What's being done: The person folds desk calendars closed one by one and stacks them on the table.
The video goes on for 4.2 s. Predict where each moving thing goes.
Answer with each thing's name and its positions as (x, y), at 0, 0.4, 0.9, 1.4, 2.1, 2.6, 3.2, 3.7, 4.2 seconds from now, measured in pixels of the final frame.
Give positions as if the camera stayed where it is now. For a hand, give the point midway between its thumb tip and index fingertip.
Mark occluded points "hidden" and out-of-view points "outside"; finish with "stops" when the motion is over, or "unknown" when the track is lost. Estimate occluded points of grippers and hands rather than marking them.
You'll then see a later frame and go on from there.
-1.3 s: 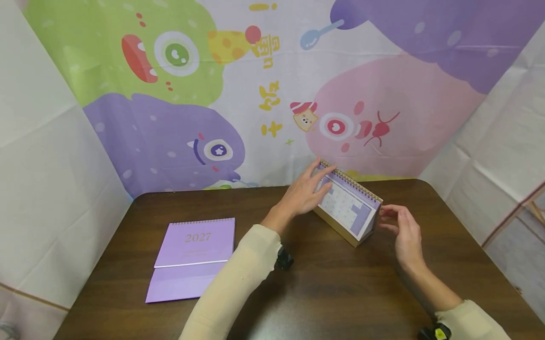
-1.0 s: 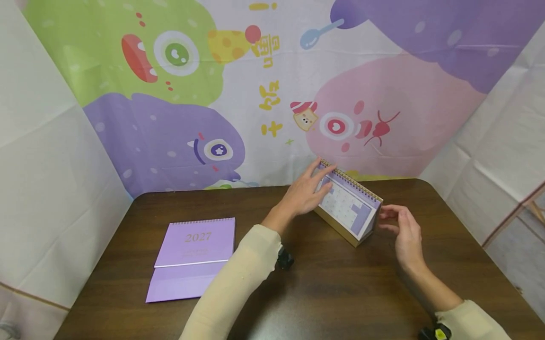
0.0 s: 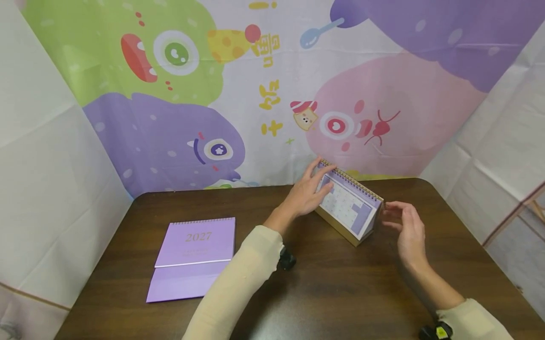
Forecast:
left hand: (329, 175) (329, 175) (328, 175) (328, 173) (307, 156) (293, 148) (289, 149) (289, 150) (283, 153)
right hand: (386, 203) (381, 200) (396, 183) (397, 174) (381, 177) (369, 189) (363, 196) (368, 192) (360, 201)

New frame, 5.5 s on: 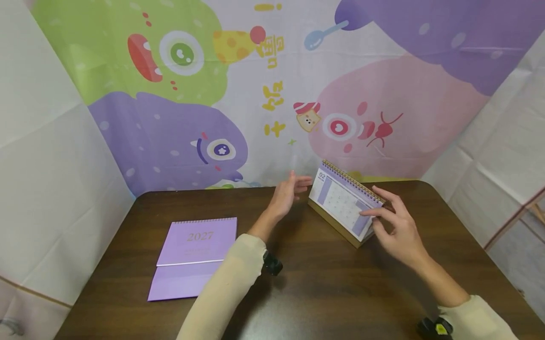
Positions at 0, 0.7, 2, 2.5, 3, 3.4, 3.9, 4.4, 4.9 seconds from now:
left hand: (299, 174) (309, 164) (314, 169) (314, 170) (317, 164) (327, 165) stops
right hand: (363, 215) (383, 202) (382, 209) (386, 206) (385, 207) (385, 207) (388, 206) (388, 200) (385, 204)

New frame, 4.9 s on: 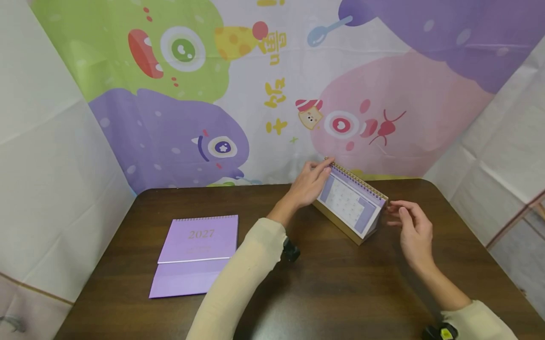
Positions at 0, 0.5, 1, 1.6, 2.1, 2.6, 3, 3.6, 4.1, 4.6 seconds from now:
right hand: (387, 203) (388, 203) (389, 200) (390, 201) (394, 201) (396, 199) (400, 199) (390, 200) (379, 205) (384, 205)

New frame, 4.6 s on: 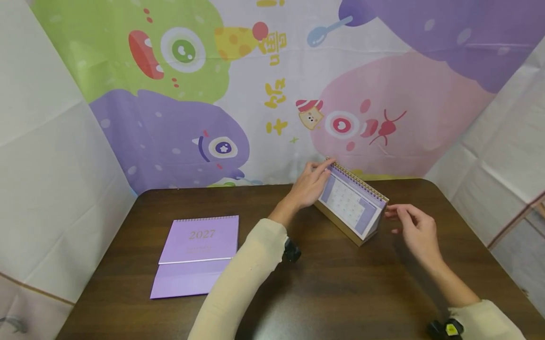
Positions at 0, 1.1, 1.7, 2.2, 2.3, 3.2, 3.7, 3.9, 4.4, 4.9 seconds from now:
left hand: (326, 165) (327, 165) (327, 164) (327, 165) (327, 165) (323, 156) (319, 152) (317, 151) (311, 150) (307, 144)
right hand: (385, 205) (390, 201) (384, 205) (384, 204) (386, 203) (396, 191) (395, 187) (395, 184) (393, 187) (390, 197)

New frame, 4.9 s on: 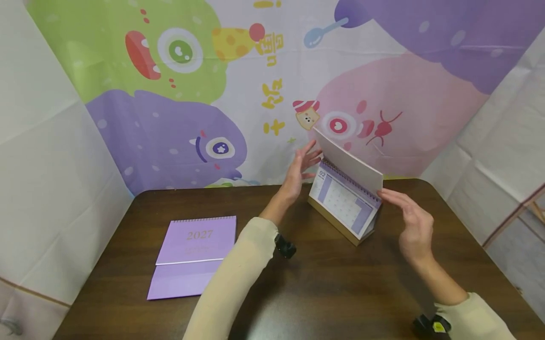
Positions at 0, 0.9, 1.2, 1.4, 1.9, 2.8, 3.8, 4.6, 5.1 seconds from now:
left hand: (304, 144) (288, 161) (288, 167) (291, 167) (294, 168) (307, 171) (307, 172) (303, 173) (297, 177)
right hand: (386, 197) (369, 213) (367, 217) (366, 220) (368, 220) (375, 200) (372, 200) (370, 196) (368, 196)

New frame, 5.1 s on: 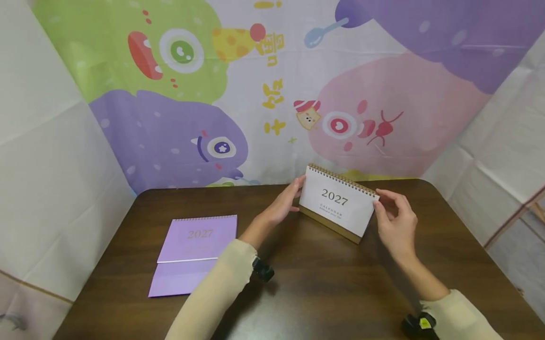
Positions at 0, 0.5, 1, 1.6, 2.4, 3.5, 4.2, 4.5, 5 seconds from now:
white 2027 desk calendar: (336, 203) (334, 205) (327, 207) (322, 209) (319, 212) (319, 214) (319, 215) (315, 217) (305, 219)
left hand: (298, 176) (294, 181) (286, 186) (281, 192) (276, 203) (272, 200) (277, 197) (274, 198) (265, 201)
right hand: (369, 196) (367, 195) (360, 193) (355, 192) (351, 191) (353, 190) (350, 196) (347, 197) (339, 200)

